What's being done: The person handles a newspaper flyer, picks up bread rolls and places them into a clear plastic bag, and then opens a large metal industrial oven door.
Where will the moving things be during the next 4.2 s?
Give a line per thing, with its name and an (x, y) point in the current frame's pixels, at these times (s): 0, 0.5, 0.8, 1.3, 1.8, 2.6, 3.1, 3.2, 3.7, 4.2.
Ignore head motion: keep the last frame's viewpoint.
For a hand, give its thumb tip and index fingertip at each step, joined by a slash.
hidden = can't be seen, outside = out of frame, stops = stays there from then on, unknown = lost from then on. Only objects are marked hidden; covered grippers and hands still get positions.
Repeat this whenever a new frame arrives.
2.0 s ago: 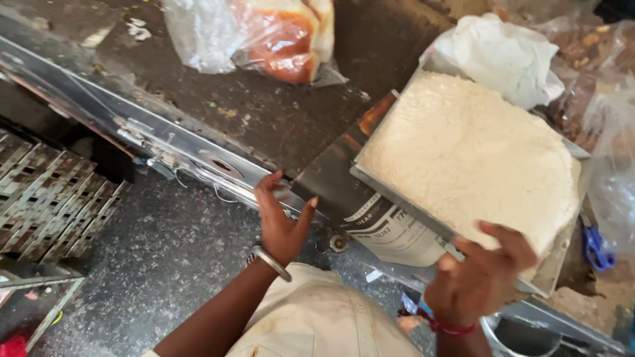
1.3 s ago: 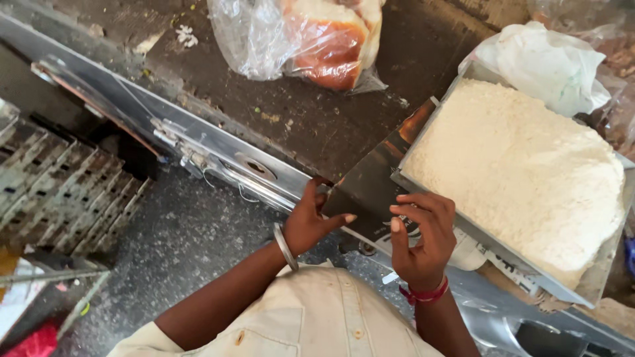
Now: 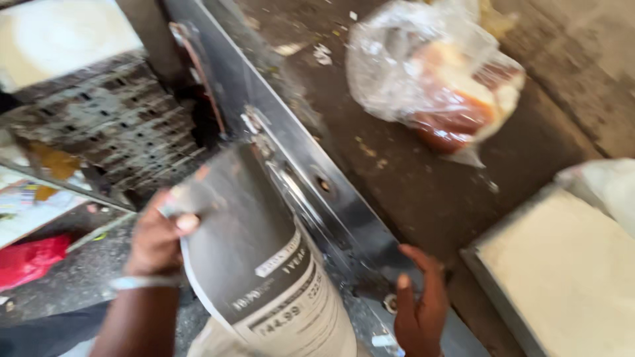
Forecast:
printed newspaper flyer: (263, 260) (1, 259) outside outside outside outside outside outside outside outside
left hand: (190, 220)/(198, 192) (27, 214)/(77, 171) outside outside outside outside outside outside outside outside
right hand: (407, 270)/(413, 250) (188, 236)/(195, 216) (133, 214)/(143, 205) (63, 161)/(72, 163) outside outside outside outside outside outside

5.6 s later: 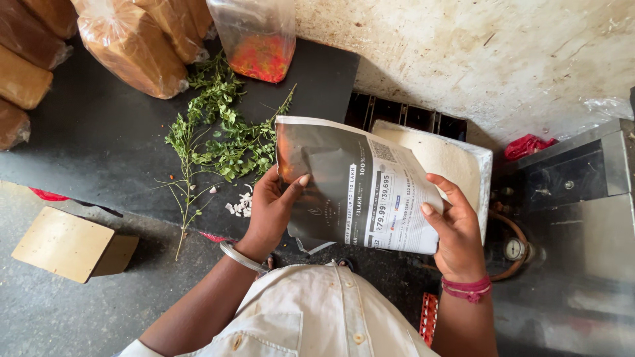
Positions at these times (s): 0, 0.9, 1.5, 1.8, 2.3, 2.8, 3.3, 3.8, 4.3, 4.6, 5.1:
printed newspaper flyer: (357, 188) (365, 186) (363, 182) (355, 174) (372, 179) (352, 222) (367, 206) (346, 180) (365, 192) (367, 196) (388, 186)
left hand: (305, 179)/(306, 171) (313, 187)/(312, 173) (314, 186)/(310, 173) (305, 175)/(300, 161) (297, 183)/(298, 175) (289, 174)/(286, 176) (311, 193)/(300, 156) (291, 170)/(273, 142) (308, 187)/(298, 143) (313, 194)/(316, 188) (322, 189)/(316, 159)
right hand: (423, 208)/(428, 177) (430, 200)/(438, 175) (429, 201)/(433, 178) (422, 204)/(434, 167) (442, 193)/(480, 151) (448, 203)/(442, 157) (420, 198)/(442, 161) (420, 204)/(438, 163) (438, 192)/(459, 159) (438, 191)/(455, 164) (432, 192)/(468, 158)

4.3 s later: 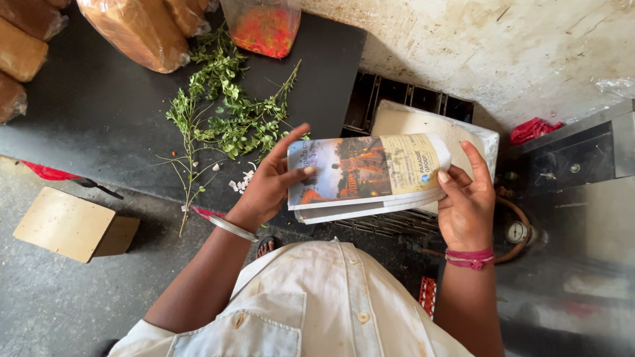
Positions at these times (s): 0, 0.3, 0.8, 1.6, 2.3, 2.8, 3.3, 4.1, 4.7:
printed newspaper flyer: (367, 177) (369, 181) (390, 170) (377, 187) (371, 203) (378, 203) (387, 204) (415, 209) (423, 224)
left hand: (308, 171)/(298, 126) (314, 178)/(317, 172) (323, 173)/(317, 143) (350, 198)/(358, 175) (356, 209)/(365, 196) (359, 203)/(361, 192) (361, 195)/(368, 187) (390, 181)/(393, 179) (398, 191)/(401, 189)
right hand: (442, 177)/(464, 143) (441, 176)/(460, 149) (436, 177)/(473, 141) (372, 196)/(415, 147) (391, 188)/(397, 183) (394, 185)/(408, 169) (424, 195)/(434, 181) (479, 215)/(489, 214) (509, 221)/(515, 225)

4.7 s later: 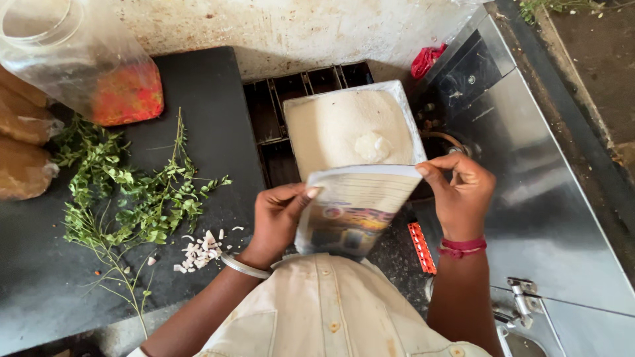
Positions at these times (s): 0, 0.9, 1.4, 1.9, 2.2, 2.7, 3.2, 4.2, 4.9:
printed newspaper flyer: (355, 208) (334, 203) (345, 200) (322, 193) (318, 173) (325, 199) (348, 208) (333, 186) (358, 206)
left hand: (317, 193)/(321, 188) (297, 194)/(302, 186) (313, 193)/(293, 147) (293, 177)/(293, 166) (291, 189)/(297, 180) (296, 189)/(298, 178) (365, 187)/(364, 179) (251, 162)/(250, 162) (328, 208)/(326, 205)
right hand: (422, 166)/(429, 166) (381, 176)/(382, 171) (375, 183)/(378, 176) (390, 181)/(396, 179) (353, 209)/(385, 143) (362, 182)/(371, 176) (365, 185)/(370, 182) (410, 156)/(408, 155) (386, 189)/(381, 185)

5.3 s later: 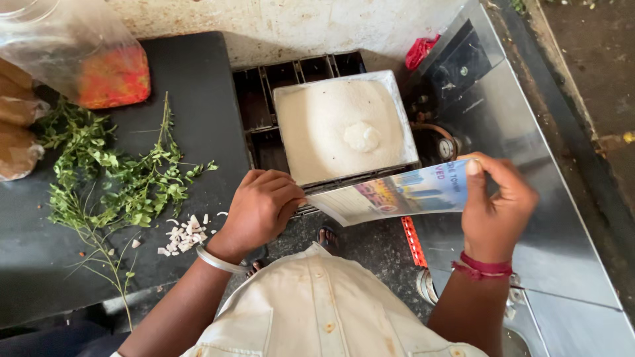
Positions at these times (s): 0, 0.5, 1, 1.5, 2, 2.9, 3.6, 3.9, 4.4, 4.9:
printed newspaper flyer: (387, 193) (334, 209) (300, 175) (340, 184) (337, 155) (368, 205) (340, 198) (334, 179) (338, 202) (352, 192)
left hand: (302, 202)/(298, 196) (308, 229)/(317, 207) (299, 186)/(309, 180) (308, 185)/(318, 178) (294, 173)/(302, 173) (303, 162)/(316, 154) (284, 172)/(299, 172) (291, 173)/(297, 151) (317, 202)/(332, 167) (336, 175)/(339, 171)
right hand: (468, 161)/(464, 160) (360, 191)/(357, 183) (352, 191)/(361, 150) (381, 175)/(375, 167) (377, 171)/(381, 171) (414, 188)/(411, 162) (382, 161)/(368, 156) (367, 165)/(375, 144) (347, 178)/(349, 163) (391, 177)/(397, 171)

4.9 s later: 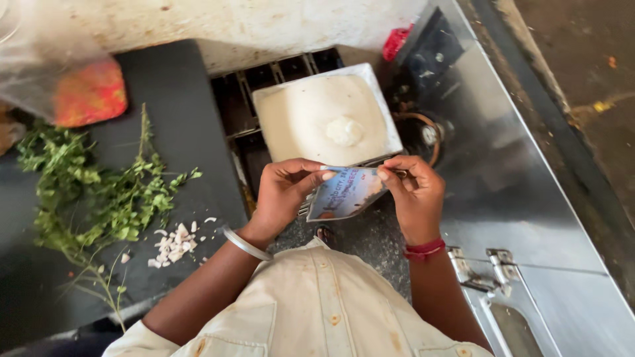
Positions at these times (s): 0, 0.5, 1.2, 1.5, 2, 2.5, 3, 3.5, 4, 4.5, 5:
printed newspaper flyer: (345, 191) (384, 205) (412, 214) (413, 215) (387, 215) (372, 219) (379, 233) (381, 230) (369, 232) (348, 194) (373, 209)
left hand: (327, 176)/(329, 171) (377, 181)/(381, 181) (403, 181)/(405, 180) (405, 180)/(406, 180) (367, 184)/(367, 184) (358, 191)/(362, 187) (392, 210)/(390, 198) (384, 204)/(387, 195) (374, 207)/(378, 203) (325, 163)/(324, 158) (359, 208)/(362, 206)
right hand: (382, 172)/(387, 165) (426, 207)/(431, 195) (467, 222)/(466, 218) (471, 219)/(467, 212) (439, 191)/(433, 187) (416, 196)/(411, 192) (406, 203)/(405, 203) (409, 208)/(415, 209) (380, 211)/(392, 210) (411, 211)/(410, 205) (396, 211)/(391, 208)

